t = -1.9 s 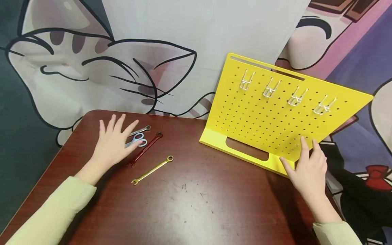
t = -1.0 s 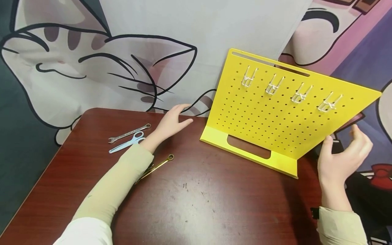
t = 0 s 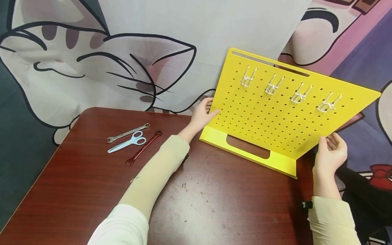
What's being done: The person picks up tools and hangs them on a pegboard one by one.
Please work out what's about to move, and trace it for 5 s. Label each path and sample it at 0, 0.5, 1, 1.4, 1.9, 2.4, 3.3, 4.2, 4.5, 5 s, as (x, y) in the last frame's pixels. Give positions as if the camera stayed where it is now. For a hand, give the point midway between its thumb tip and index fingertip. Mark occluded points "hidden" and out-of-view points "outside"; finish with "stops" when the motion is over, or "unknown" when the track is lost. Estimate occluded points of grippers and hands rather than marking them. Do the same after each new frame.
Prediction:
yellow pegboard: (271, 111) (271, 111) (264, 111) (251, 108) (236, 105) (221, 103) (215, 103) stops
left hand: (216, 104) (215, 104) (207, 104) (194, 104) (179, 104) (165, 105) (158, 106) stops
right hand: (330, 134) (326, 131) (319, 128) (304, 122) (289, 116) (275, 111) (278, 103) (293, 62) (284, 61) (280, 64)

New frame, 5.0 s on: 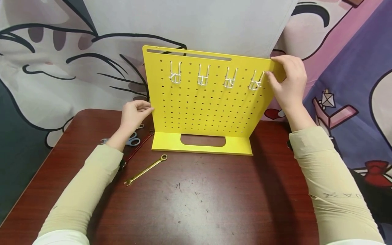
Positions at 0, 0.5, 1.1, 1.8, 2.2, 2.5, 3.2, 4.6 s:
gold wrench: (146, 170) (146, 170) (146, 170) (146, 170) (147, 169) (147, 169) (151, 158) (166, 101)
left hand: (151, 107) (144, 118) (145, 147) (152, 165) (151, 166) (151, 166) (151, 157) (165, 95)

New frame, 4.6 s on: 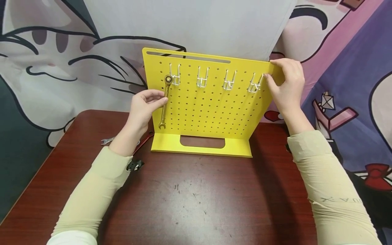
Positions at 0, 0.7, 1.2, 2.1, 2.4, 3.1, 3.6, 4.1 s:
gold wrench: (165, 102) (170, 99) (174, 98) stops
left hand: (164, 96) (170, 93) (172, 92) (157, 119) (151, 131) (138, 146) (135, 149) (135, 150)

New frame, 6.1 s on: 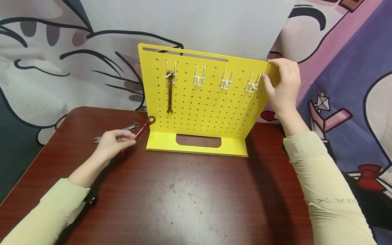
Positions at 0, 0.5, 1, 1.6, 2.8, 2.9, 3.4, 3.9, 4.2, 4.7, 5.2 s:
red wrench: (137, 136) (155, 129) (176, 115) (188, 104) (194, 99) (194, 98) stops
left hand: (133, 140) (152, 133) (173, 120) (186, 109) (192, 104) (192, 104) (187, 110) (175, 122) (163, 131) (141, 143) (123, 144)

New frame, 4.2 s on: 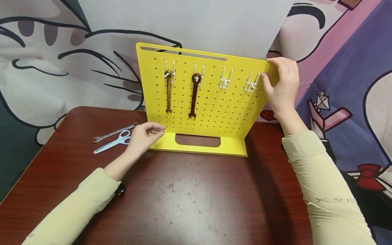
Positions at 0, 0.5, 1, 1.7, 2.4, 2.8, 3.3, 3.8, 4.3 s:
light blue scissors: (116, 142) (116, 142) (116, 142) (116, 142) (118, 140) (117, 140) (120, 141) (127, 143) (140, 141)
left hand: (162, 130) (140, 143) (122, 143) (112, 143) (112, 144) (112, 145) (114, 146) (120, 148) (136, 144)

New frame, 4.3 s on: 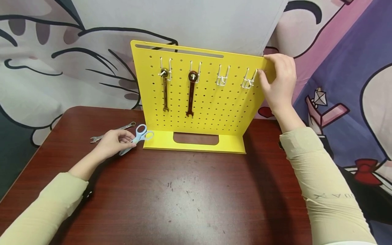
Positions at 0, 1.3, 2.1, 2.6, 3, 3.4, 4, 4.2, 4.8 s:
light blue scissors: (136, 140) (192, 111) (214, 94) (213, 94) (215, 93) stops
left hand: (133, 143) (192, 114) (214, 97) (213, 98) (215, 97) (213, 100) (199, 117) (193, 123) (163, 132)

